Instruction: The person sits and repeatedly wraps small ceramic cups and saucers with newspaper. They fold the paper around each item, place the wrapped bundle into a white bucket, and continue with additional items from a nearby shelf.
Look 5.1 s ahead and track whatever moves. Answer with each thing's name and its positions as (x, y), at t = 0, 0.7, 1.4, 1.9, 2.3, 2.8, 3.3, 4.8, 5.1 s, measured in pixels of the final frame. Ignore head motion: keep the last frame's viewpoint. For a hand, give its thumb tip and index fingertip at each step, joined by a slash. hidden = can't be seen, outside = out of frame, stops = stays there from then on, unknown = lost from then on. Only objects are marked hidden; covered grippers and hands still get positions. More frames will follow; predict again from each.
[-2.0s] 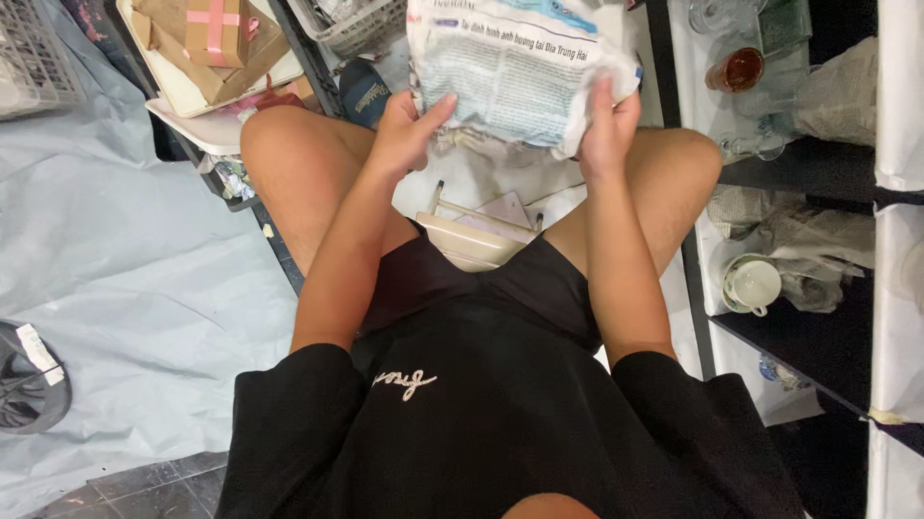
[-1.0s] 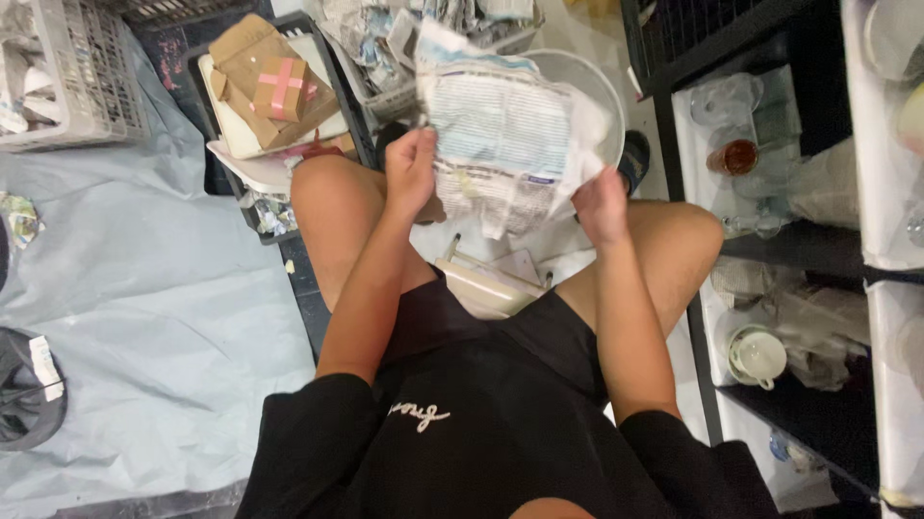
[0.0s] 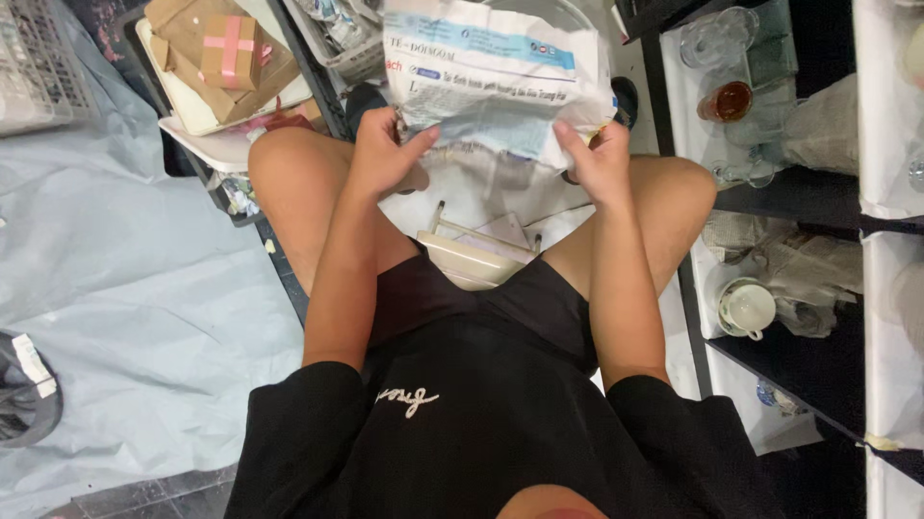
newspaper sheet with pale blue column: (498, 84) (514, 162) (495, 152) (472, 126) (496, 177) (510, 117) (503, 135) (506, 134) (491, 134)
left hand: (436, 130)/(431, 122) (414, 129)/(401, 135) (424, 117)/(427, 110) (397, 95)/(400, 98) (489, 137)/(481, 130) (493, 150)/(490, 120) (485, 150)/(485, 135) (491, 144)/(487, 111) (474, 134)/(474, 119)
right hand: (561, 128)/(564, 121) (581, 140)/(585, 152) (574, 157)/(561, 149) (596, 142)/(577, 135) (509, 181)/(527, 142) (527, 143)/(530, 128) (521, 133)/(520, 124) (538, 145)/(552, 105) (531, 153)/(530, 141)

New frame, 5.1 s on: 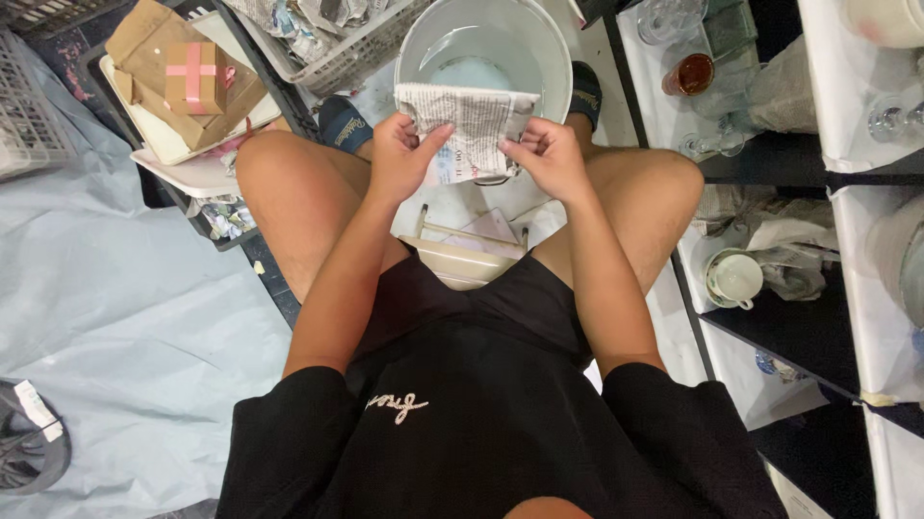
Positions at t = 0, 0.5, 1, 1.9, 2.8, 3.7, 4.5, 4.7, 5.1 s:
newspaper sheet with pale blue column: (465, 130) (478, 146) (487, 144) (484, 177) (482, 128) (480, 143) (488, 154) (489, 145) (488, 142)
left hand: (447, 131)/(445, 116) (459, 157)/(467, 145) (447, 156)/(458, 123) (500, 163)/(495, 152) (467, 127)/(459, 137) (491, 178)/(488, 110) (496, 153)/(482, 127) (483, 138)/(479, 123) (474, 126)/(475, 123)
right hand: (508, 145)/(506, 133) (519, 130)/(515, 132) (518, 132)/(531, 87) (499, 140)/(499, 126) (497, 135)/(495, 127) (491, 150)/(495, 111) (507, 124)/(506, 114) (501, 136)/(504, 114) (493, 138)/(495, 127)

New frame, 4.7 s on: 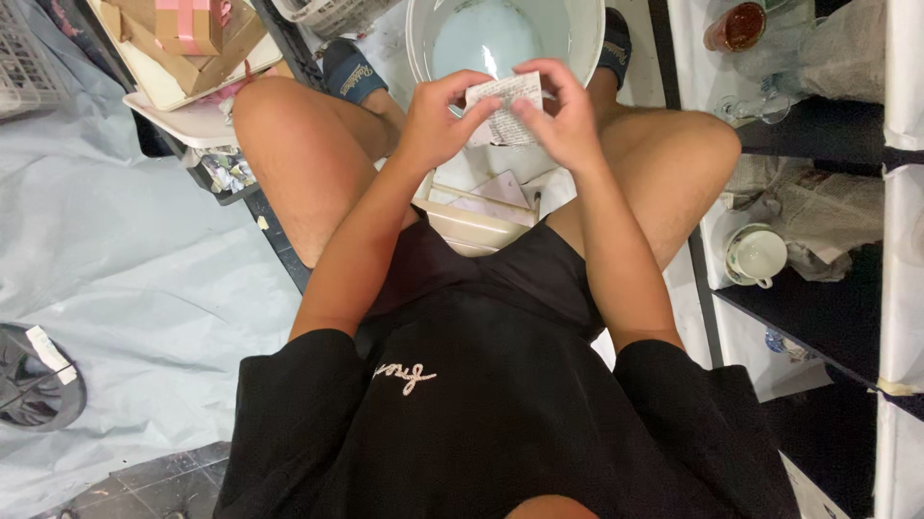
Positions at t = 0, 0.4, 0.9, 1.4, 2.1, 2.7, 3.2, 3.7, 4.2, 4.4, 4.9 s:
newspaper sheet with pale blue column: (504, 110) (503, 106) (508, 103) (512, 112) (512, 121) (502, 110) (551, 13) outside outside stops
left hand: (498, 101)/(494, 85) (489, 88)/(489, 85) (484, 93)/(485, 84) (498, 117)/(495, 114) (498, 109)/(498, 107) (488, 103)/(483, 107) (508, 160)/(508, 99) (491, 165)/(491, 124) (518, 155)/(521, 119) (539, 168)/(547, 138) (551, 192)/(568, 176)
right hand: (518, 100)/(523, 75) (509, 102)/(512, 89) (505, 121)/(506, 99) (512, 111)/(514, 93) (516, 103)/(519, 98) (516, 111)/(516, 99) (559, 15)/outside outside (503, 27)/outside (580, 69)/(663, 8) (724, 215)/(818, 196)

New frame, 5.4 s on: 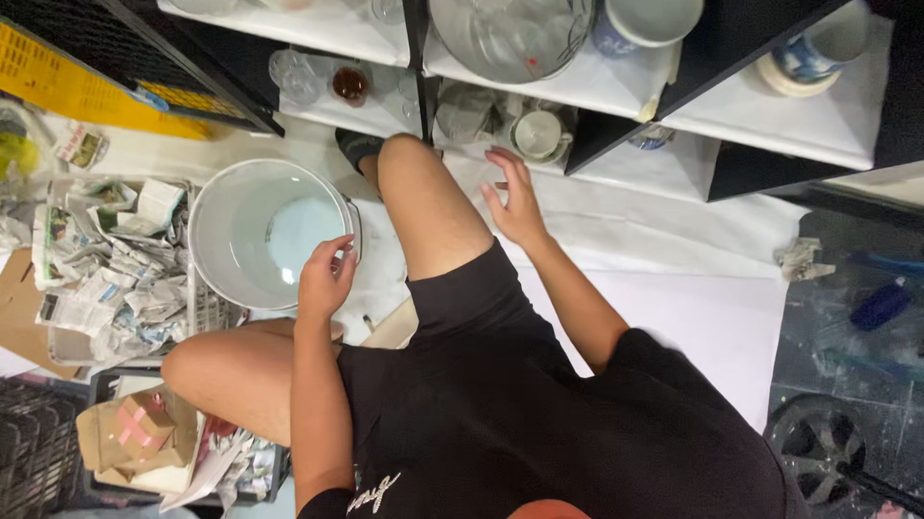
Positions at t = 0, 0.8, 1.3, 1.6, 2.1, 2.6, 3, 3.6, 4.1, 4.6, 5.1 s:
newspaper sheet with round blue logo: (465, 112) (470, 119) (477, 138) (500, 150) (322, 226) (305, 268) (279, 276) (277, 270) (283, 269) stops
left hand: (353, 255)/(352, 235) (360, 252)/(357, 231) (356, 251)/(357, 233) (349, 259)/(346, 242) (321, 257)/(306, 237) (278, 277)/(284, 262) (270, 270)/(279, 262) (269, 267)/(286, 259) (272, 267)/(292, 262) stops
right hand: (484, 186)/(489, 154) (461, 160)/(481, 107) (494, 146)/(487, 125) (527, 142)/(524, 129) (337, 183)/(333, 188) (337, 220)/(327, 230) (331, 184)/(331, 196) (310, 225)/(311, 222) stops

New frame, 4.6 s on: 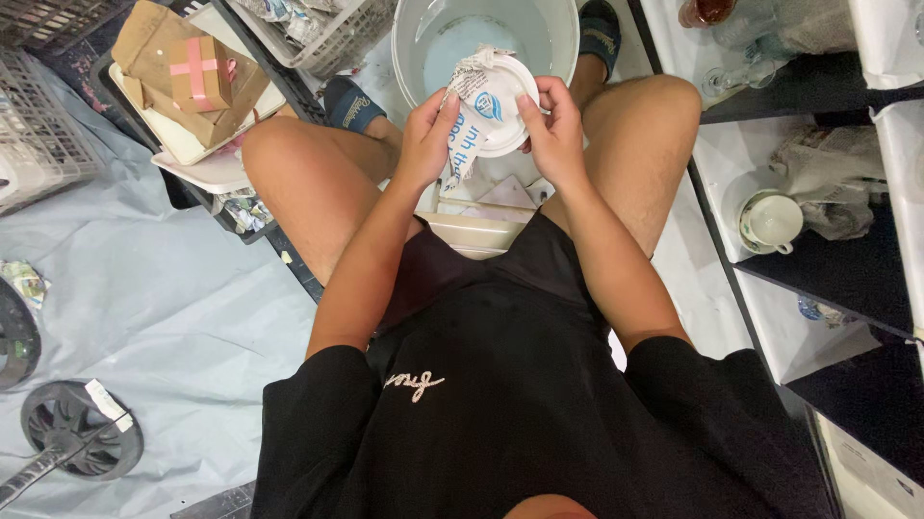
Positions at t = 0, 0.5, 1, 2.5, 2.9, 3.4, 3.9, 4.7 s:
newspaper sheet with round blue logo: (472, 115) (470, 115) (484, 117) (495, 123) (456, 178) (458, 94) (444, 87) (448, 109)
small white ceramic saucer: (495, 105) (496, 105) (545, 115) hidden (724, 141) stops
left hand: (455, 97)/(471, 108) (455, 98)/(472, 108) (460, 100)/(478, 103) (444, 102)/(453, 122) (414, 100)/(436, 111) (416, 99)/(422, 83) (417, 136)/(417, 118) (393, 132)/(386, 129)
right hand: (522, 97)/(523, 90) (524, 99)/(526, 91) (583, 110)/(578, 104) (692, 128)/(727, 100) (477, 128)/(470, 115) (510, 75)/(503, 66) (512, 67)/(512, 57) (503, 51)/(501, 49)

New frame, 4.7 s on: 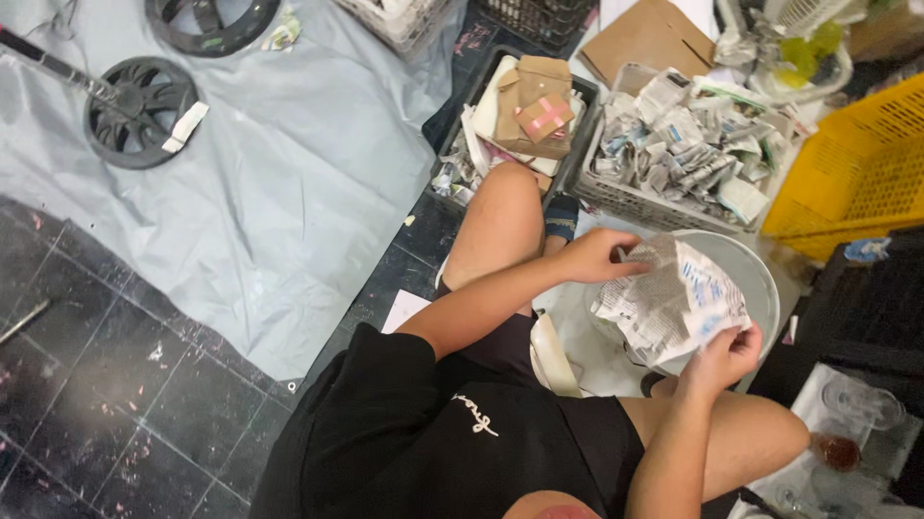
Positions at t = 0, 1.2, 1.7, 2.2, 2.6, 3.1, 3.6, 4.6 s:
newspaper sheet with round blue logo: (673, 298) (639, 313) (651, 303) (657, 301) (657, 288) (642, 296) (658, 294) (662, 290)
left hand: (643, 269)/(633, 259) (657, 258)/(648, 255) (658, 241)/(648, 250) (658, 240)/(646, 244) (656, 238)/(649, 241) (653, 230)/(637, 237) (653, 246)/(658, 238) (641, 257)/(659, 239)
right hand: (736, 319)/(735, 315) (709, 312)/(707, 314) (687, 312)/(696, 322) (723, 318)/(709, 318) (688, 319)/(691, 319) (696, 323)/(707, 329) (707, 314)/(717, 300) (678, 312)/(728, 296)

